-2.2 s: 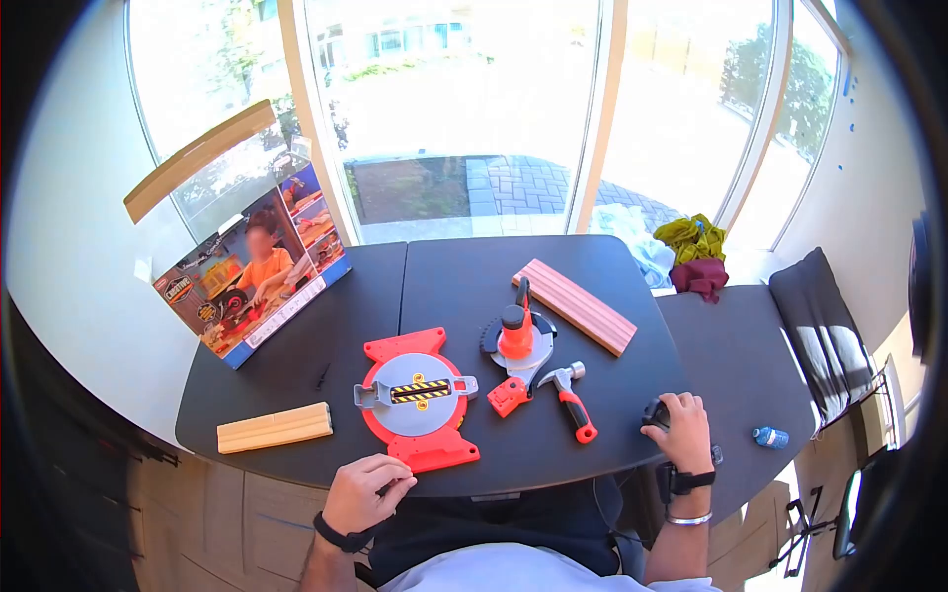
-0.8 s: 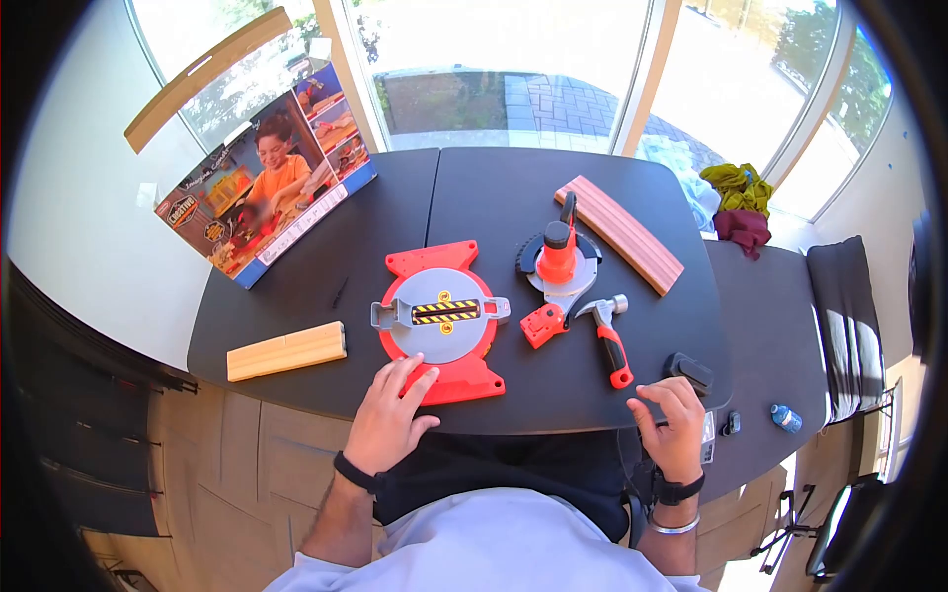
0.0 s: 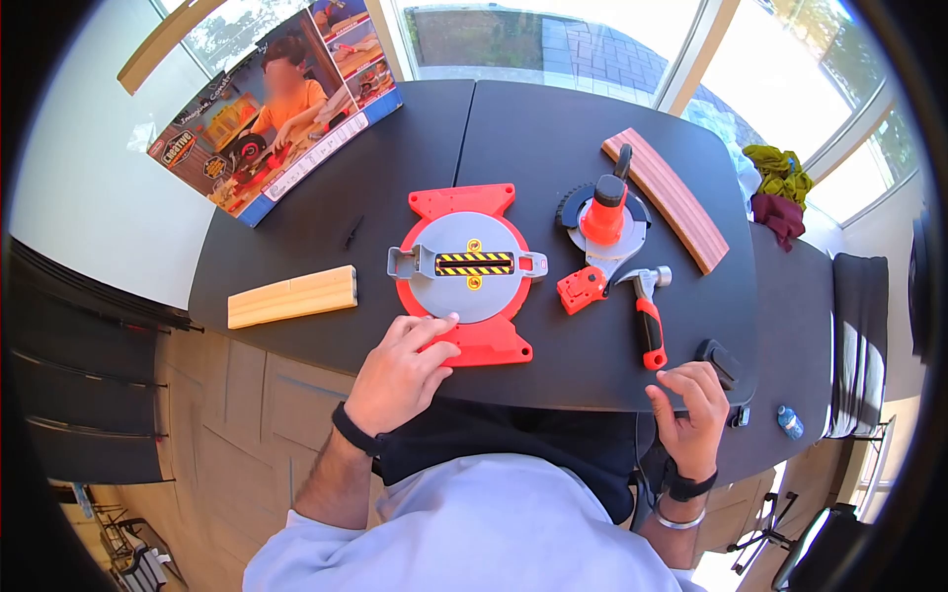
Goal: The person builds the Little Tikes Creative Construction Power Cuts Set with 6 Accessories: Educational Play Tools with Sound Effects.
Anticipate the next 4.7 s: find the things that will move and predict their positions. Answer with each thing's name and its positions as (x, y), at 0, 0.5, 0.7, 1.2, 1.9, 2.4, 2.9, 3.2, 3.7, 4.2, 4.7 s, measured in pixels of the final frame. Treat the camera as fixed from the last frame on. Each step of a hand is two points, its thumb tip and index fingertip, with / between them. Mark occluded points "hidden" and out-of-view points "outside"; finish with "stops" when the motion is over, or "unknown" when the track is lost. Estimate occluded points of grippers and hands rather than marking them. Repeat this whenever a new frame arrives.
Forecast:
red toy saw base with grey turntable: (468, 268) (468, 268) (468, 268) (468, 268) (468, 268) (470, 283) (473, 283) (473, 283) (479, 283) stops
small black plastic fence piece: (353, 232) (353, 232) (353, 232) (353, 232) (353, 232) (353, 232) (353, 232) (377, 254) (430, 297) (496, 350) (500, 399)
left hand: (443, 368)/(448, 355) (464, 379)/(465, 361) (466, 385)/(467, 367) (468, 388)/(464, 374) (421, 311)/(406, 266) (405, 300)/(407, 264) (345, 220)/(340, 212) (353, 227)/(352, 216) (334, 227)/(340, 207) (474, 363)/(502, 323) (485, 383)/(504, 364)
right hand: (649, 385)/(664, 375) (639, 396)/(657, 383) (642, 399)/(658, 388) (645, 403)/(660, 399) (580, 416)/(592, 405) (513, 404)/(504, 369) (516, 402)/(511, 365) (517, 401)/(513, 367) (537, 393)/(539, 376) (550, 386)/(555, 370) (503, 418)/(514, 391)

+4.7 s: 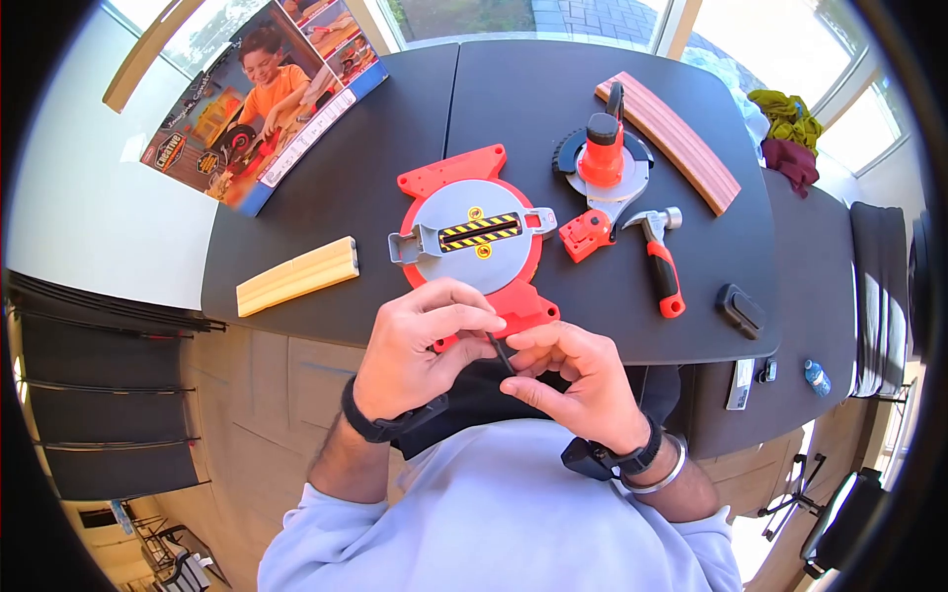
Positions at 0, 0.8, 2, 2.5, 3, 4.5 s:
red toy saw base with grey turntable: (472, 235) (475, 236) (455, 253) (479, 247) (486, 253) (487, 253)
small black plastic fence piece: (501, 354) (456, 320) (448, 324) (446, 298) hidden (439, 285)
left hand: (485, 338)/(500, 314) (443, 311)/(461, 301) (432, 327)/(437, 313) (418, 293)/(430, 281) (403, 280)/(411, 268) (422, 298)/(418, 290)
right hand: (506, 374)/(515, 345) (536, 324)/(537, 295) (569, 270)/(573, 223) (529, 315)/(524, 269) (523, 321)/(527, 280) (526, 321)/(526, 280)

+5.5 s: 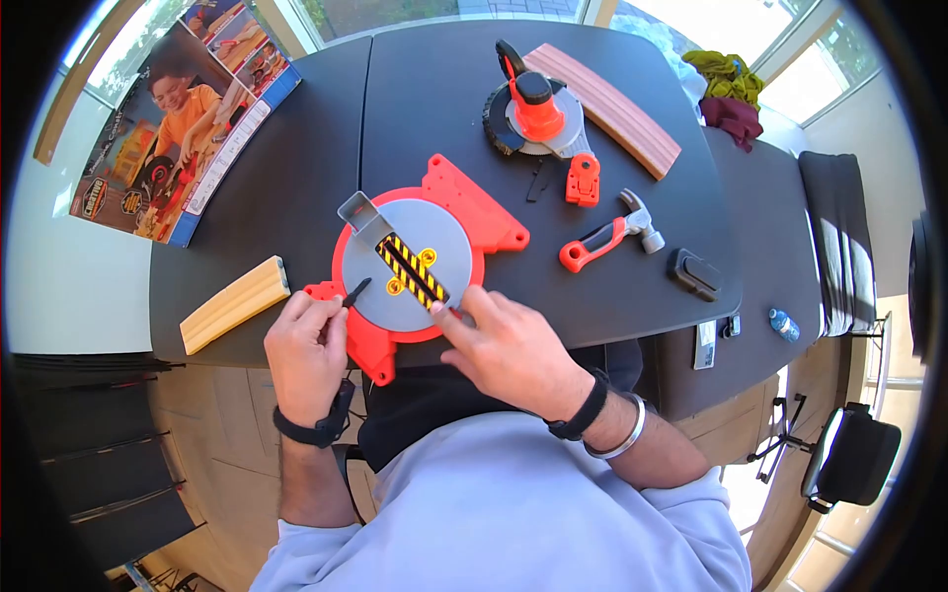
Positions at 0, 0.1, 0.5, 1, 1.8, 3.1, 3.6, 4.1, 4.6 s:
small black plastic fence piece: (355, 293) (348, 291) (322, 301) (316, 303) (316, 306) (329, 300) (329, 298) (335, 293) (335, 293)
small black plastic fence piece: (539, 179) (539, 179) (539, 179) (539, 179) hidden (495, 198) (441, 208) (438, 220) (441, 223)
left hand: (339, 307)/(335, 298) (325, 304)/(323, 291) (346, 331)/(342, 319) (340, 338)/(333, 332) (336, 337)/(329, 333) (335, 325)/(322, 306) (331, 320)/(321, 301) (336, 314)/(327, 311) (335, 312)/(328, 311)
right hand: (455, 343)/(448, 299) (454, 357)/(442, 320) (542, 197)/(546, 186) (512, 244)/(498, 226) (541, 220)/(534, 212) (503, 217)/(494, 185) (467, 188)/(451, 185) (463, 191)/(454, 193) (472, 202)/(455, 202)

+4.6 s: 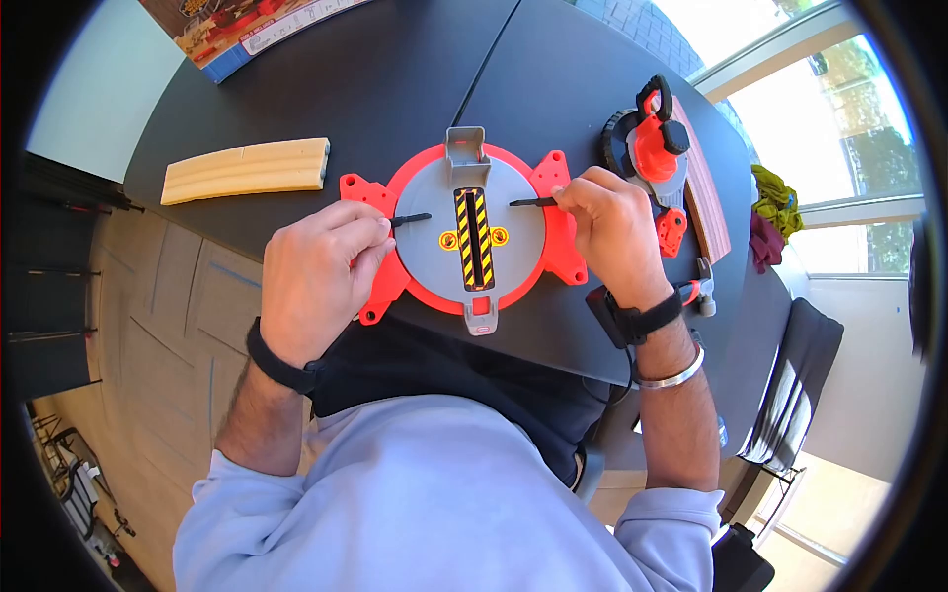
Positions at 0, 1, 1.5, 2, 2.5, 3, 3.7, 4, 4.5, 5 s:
red toy saw base with grey turntable: (471, 229) (471, 229) (471, 229) (471, 229) (531, 261) stops
small black plastic fence piece: (407, 219) (410, 220) (413, 218) (415, 219) (483, 223) (486, 222) (474, 215) stops
small black plastic fence piece: (533, 203) (531, 204) (534, 202) (546, 216) (603, 271) (603, 274) (612, 279) stops
left hand: (383, 238)/(377, 234) (376, 224)/(369, 218) (382, 223)/(375, 215) (389, 223)/(402, 200) (458, 212)/(465, 197) (465, 237)/(471, 193) (444, 277)/(443, 260) (568, 456)/(589, 439) (596, 460)/(601, 426) (597, 448)/(594, 425)
right hand: (574, 201)/(561, 192) (570, 208)/(561, 198) (563, 202)/(560, 195) (570, 221)/(568, 209) (620, 281)/(622, 273) (611, 283)/(616, 284) (648, 333)/(658, 331) (625, 307)/(634, 302) (625, 286)/(640, 280) (647, 303)/(647, 296)

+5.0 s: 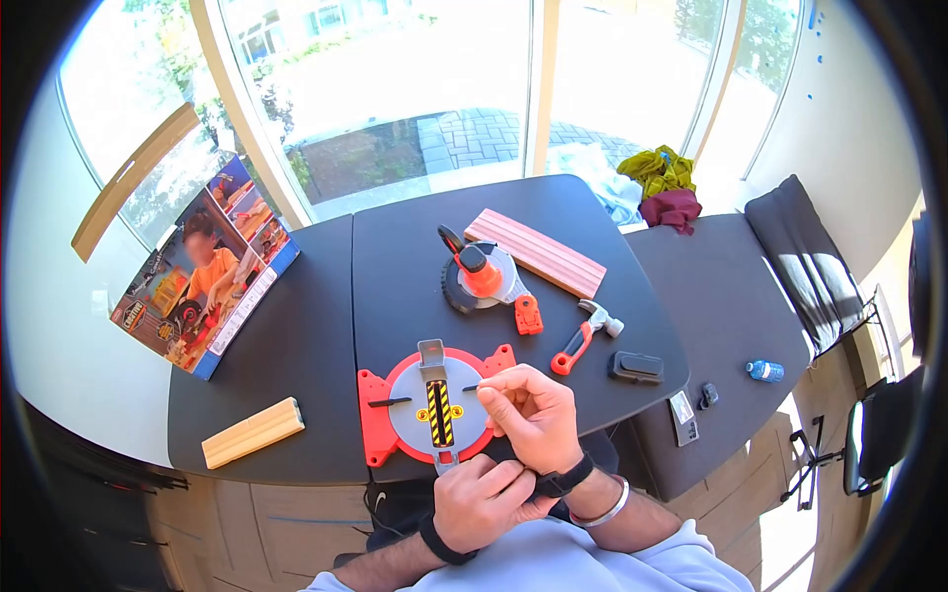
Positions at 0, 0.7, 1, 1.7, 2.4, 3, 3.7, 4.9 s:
left hand: (548, 488)/(525, 475) (534, 490)/(516, 472) (458, 432)/(454, 433) (452, 401)/(447, 401) (422, 425)/(422, 417) (341, 422)/(336, 414) (349, 427)/(342, 414) (381, 444)/(376, 429)
right hand: (481, 389)/(483, 385) (473, 399)/(477, 392) (459, 443)/(467, 434) (401, 510)/(430, 491) (414, 508)/(449, 494) (549, 414)/(575, 420) (521, 431)/(542, 433) (523, 392)/(531, 363)

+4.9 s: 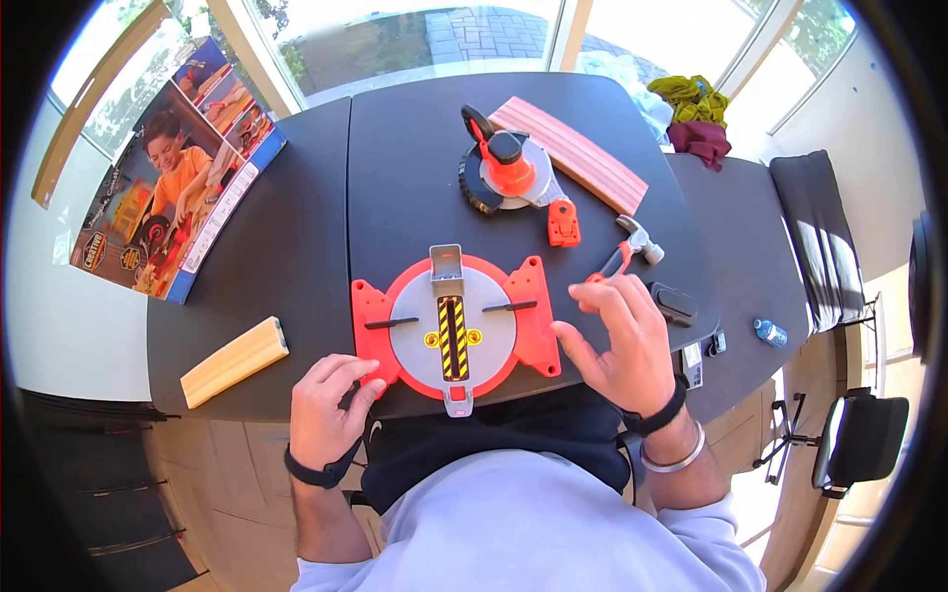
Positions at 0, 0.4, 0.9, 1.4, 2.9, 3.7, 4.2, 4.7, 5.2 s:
red and black toy saw head: (505, 173) (505, 173) (498, 171) (460, 127) (479, 318) (425, 249) (418, 261) (453, 298) (454, 294)
left hand: (376, 377)/(370, 359) (357, 383)/(350, 368) (344, 384)/(336, 368) (353, 393)/(344, 376) (454, 377)/(444, 288) (441, 255)/(443, 215) (418, 240)/(429, 225) (450, 259)/(427, 243) (442, 277)/(445, 245)
right hand: (560, 325)/(577, 291) (517, 205)/(545, 162) (490, 158)/(503, 133) (469, 140)/(502, 77) (517, 383)/(533, 270) (487, 274)/(515, 204) (487, 296)/(517, 222) (471, 377)/(499, 298) (463, 370)/(494, 276)

